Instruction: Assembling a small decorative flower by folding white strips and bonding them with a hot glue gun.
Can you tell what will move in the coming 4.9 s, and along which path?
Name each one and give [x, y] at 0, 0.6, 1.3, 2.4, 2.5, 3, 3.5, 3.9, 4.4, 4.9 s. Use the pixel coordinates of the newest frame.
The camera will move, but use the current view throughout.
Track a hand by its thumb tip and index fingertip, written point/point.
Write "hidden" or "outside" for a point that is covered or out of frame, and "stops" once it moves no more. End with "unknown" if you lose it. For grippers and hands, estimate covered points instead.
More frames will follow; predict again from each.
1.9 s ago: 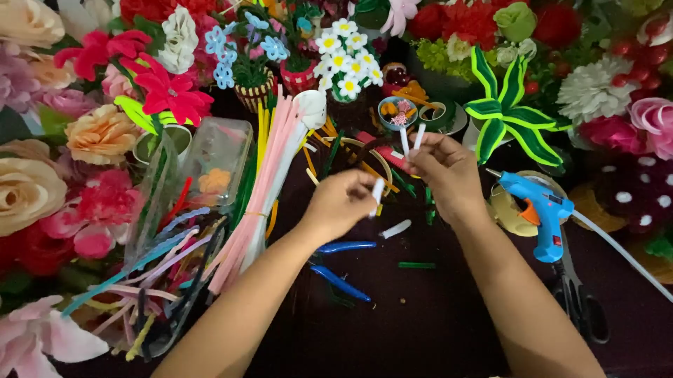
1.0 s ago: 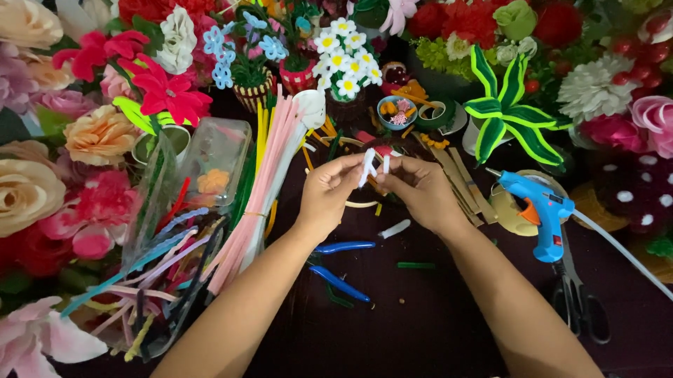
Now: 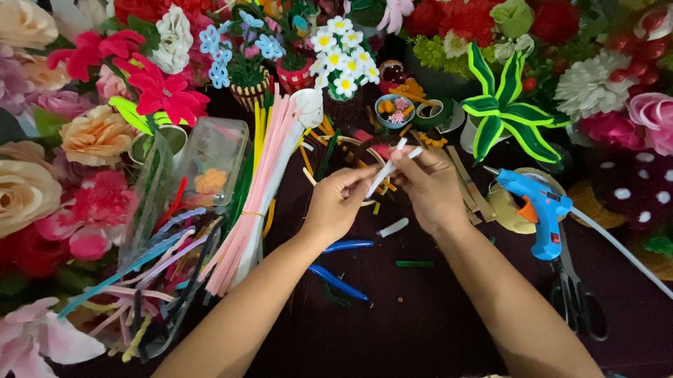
white pipe cleaner piece: [404, 154] [425, 145] [381, 178] [383, 182] [384, 182] [382, 181] [376, 179] [375, 173] [390, 173] [383, 179]
white pipe cleaner piece: [379, 178] [401, 173] [372, 208] hidden hidden hidden hidden hidden hidden hidden
white pipe cleaner piece: [393, 227] [396, 225] [370, 168] hidden hidden hidden hidden hidden hidden hidden
left hand: [370, 182]/[380, 167] [387, 227]/[386, 227] [370, 180]/[369, 178] [368, 182]/[373, 179] [369, 182]/[373, 182] [368, 183]/[372, 180] [375, 178]/[382, 164] [375, 179]/[378, 170] [382, 183]/[390, 181] [385, 182]/[395, 176]
right hand: [392, 157]/[391, 153] [420, 138]/[415, 137] [368, 175]/[368, 166] [374, 180]/[383, 154] [377, 177]/[384, 156] [377, 172]/[383, 153] [377, 163]/[381, 161] [402, 149]/[402, 134] [408, 146]/[408, 145] [389, 162]/[390, 159]

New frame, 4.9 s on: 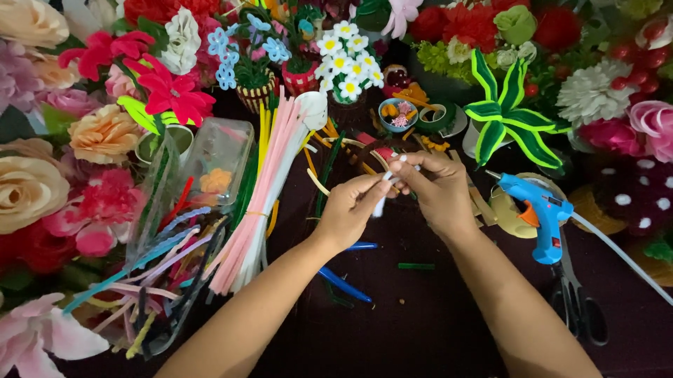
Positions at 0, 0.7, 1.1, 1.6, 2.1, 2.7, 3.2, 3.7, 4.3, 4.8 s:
white pipe cleaner piece: [387, 181] [391, 175] [378, 169] [394, 176] [393, 175] [387, 170] [386, 176] [390, 193] [383, 173] [379, 168]
left hand: [389, 183]/[399, 177] [382, 182]/[391, 187] [373, 175]/[381, 192] [382, 189]/[397, 201] [383, 181]/[395, 194] [370, 186]/[372, 195] [377, 180]/[390, 195] [386, 194]/[392, 216] [385, 184]/[390, 200] [369, 181]/[372, 189]
right hand: [393, 164]/[394, 162] [399, 158]/[400, 157] [386, 172]/[384, 158] [389, 180]/[383, 177] [390, 179]/[391, 179] [383, 176]/[385, 182] [395, 171]/[390, 158] [395, 187]/[387, 182] [386, 176]/[391, 177] [380, 171]/[383, 173]

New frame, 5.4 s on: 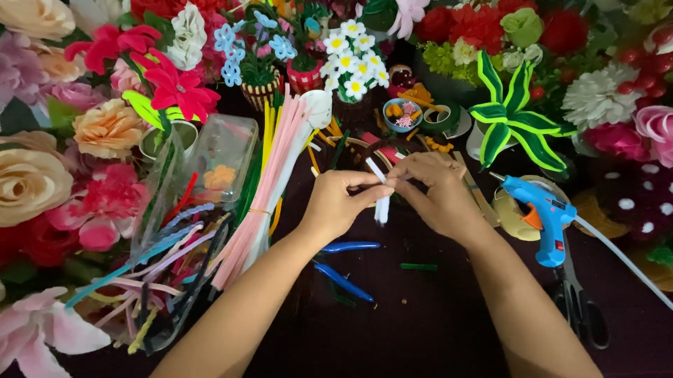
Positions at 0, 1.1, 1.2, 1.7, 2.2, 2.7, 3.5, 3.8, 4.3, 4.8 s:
white pipe cleaner piece: [384, 186] [372, 167] [372, 167] [373, 168] [371, 166] [372, 168] [386, 178] [373, 165] [368, 161] [367, 159]
left hand: [394, 190]/[391, 181] [373, 167]/[374, 169] [372, 168]/[374, 170] [374, 170]/[374, 174] [368, 165]/[373, 174] [370, 168]/[374, 175] [389, 179]/[384, 167] [377, 167]/[378, 168] [374, 160]/[374, 160] [372, 159]/[371, 158]
right hand: [391, 178]/[387, 179] [386, 175]/[383, 175] [387, 175]/[384, 176] [398, 159]/[396, 160] [379, 180]/[374, 181] [394, 174]/[391, 169] [395, 173]/[396, 173] [415, 153]/[409, 141] [388, 166]/[394, 159] [395, 162]/[406, 157]

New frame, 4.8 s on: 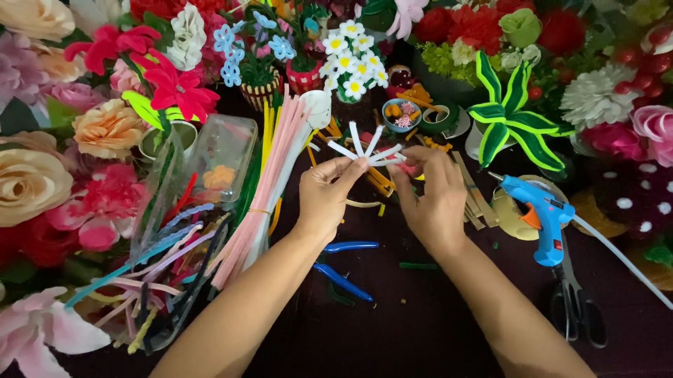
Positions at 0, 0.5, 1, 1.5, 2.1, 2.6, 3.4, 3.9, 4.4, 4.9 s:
white pipe cleaner piece: [366, 160] [357, 158] [368, 164] [374, 164] [370, 165] [379, 177] [374, 168] [372, 164] [369, 163] [380, 170]
left hand: [371, 159]/[370, 159] [362, 159]/[362, 159] [376, 164]/[371, 167] [372, 161]/[376, 167] [375, 164]/[375, 161] [384, 176]/[383, 173] [381, 168]/[379, 162] [375, 163]/[372, 156] [373, 162]/[372, 163] [384, 168]/[381, 174]
right hand: [394, 163]/[404, 157] [370, 189]/[370, 199] [398, 161]/[398, 144] [401, 158]/[393, 162] [404, 157]/[398, 148] [396, 163]/[395, 160] [396, 161]/[412, 149] [372, 182]/[373, 174] [375, 178]/[372, 176] [389, 164]/[392, 164]

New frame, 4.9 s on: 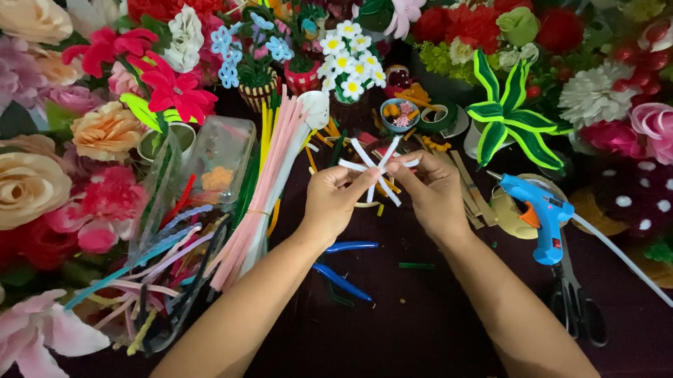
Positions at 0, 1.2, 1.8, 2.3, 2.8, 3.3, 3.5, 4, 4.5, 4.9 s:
white pipe cleaner piece: [377, 170] [352, 156] [375, 167] [382, 176] [382, 176] [383, 176] [384, 177] [386, 179] [376, 172] [381, 176]
left hand: [381, 169]/[378, 174] [357, 155]/[356, 160] [375, 165]/[373, 173] [391, 173]/[386, 181] [390, 172]/[389, 177] [383, 171]/[387, 178] [383, 173]/[385, 180] [387, 183]/[389, 181] [377, 174]/[379, 171] [385, 179]/[385, 172]
right hand: [386, 165]/[390, 165] [403, 161]/[382, 176] [403, 158]/[387, 149] [403, 170]/[391, 175] [395, 182]/[393, 183] [387, 184]/[391, 183] [388, 183]/[393, 181] [400, 162]/[405, 167] [376, 174]/[380, 162] [392, 176]/[389, 185]

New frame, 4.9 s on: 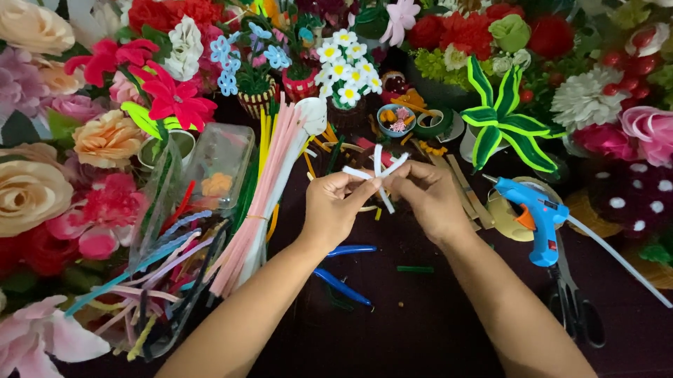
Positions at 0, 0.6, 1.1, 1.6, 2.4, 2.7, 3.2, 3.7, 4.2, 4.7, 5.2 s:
white pipe cleaner piece: [377, 181] [376, 182] [380, 178] [371, 174] [367, 172] [360, 167] [369, 176] [374, 177] [377, 177] [376, 177] [373, 174]
left hand: [382, 183]/[381, 176] [379, 184]/[378, 188] [386, 180]/[381, 174] [376, 174]/[377, 175] [374, 176]/[373, 166] [364, 168]/[364, 169] [373, 174]/[370, 184] [375, 169]/[380, 175] [382, 178]/[384, 177] [379, 179]/[381, 175] [374, 176]/[379, 174]
right hand: [388, 181]/[385, 189] [394, 178]/[387, 183] [386, 178]/[392, 186] [380, 168]/[383, 175] [390, 170]/[389, 172] [406, 168]/[389, 160] [389, 183]/[377, 180] [382, 186]/[382, 186] [379, 179]/[384, 177] [380, 178]/[384, 174] [377, 181]/[383, 170]

